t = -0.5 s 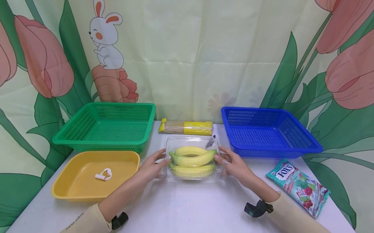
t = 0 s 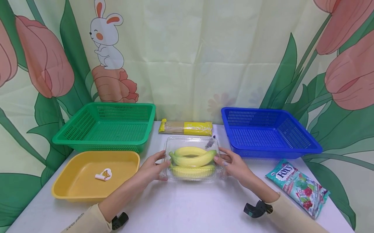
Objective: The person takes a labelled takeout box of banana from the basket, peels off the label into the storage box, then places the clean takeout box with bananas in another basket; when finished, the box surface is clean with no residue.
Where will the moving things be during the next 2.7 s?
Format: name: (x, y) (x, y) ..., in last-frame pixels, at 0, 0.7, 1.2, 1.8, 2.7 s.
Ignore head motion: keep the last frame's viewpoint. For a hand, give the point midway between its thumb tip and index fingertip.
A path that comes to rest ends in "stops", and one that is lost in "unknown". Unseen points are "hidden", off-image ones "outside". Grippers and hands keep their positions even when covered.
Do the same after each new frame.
clear plastic takeout box of bananas: (192, 159) (190, 157) (182, 147) (167, 134) (143, 122)
left hand: (169, 157) (166, 156) (156, 143) (138, 130) (114, 116)
right hand: (218, 154) (217, 150) (211, 141) (195, 128) (174, 120)

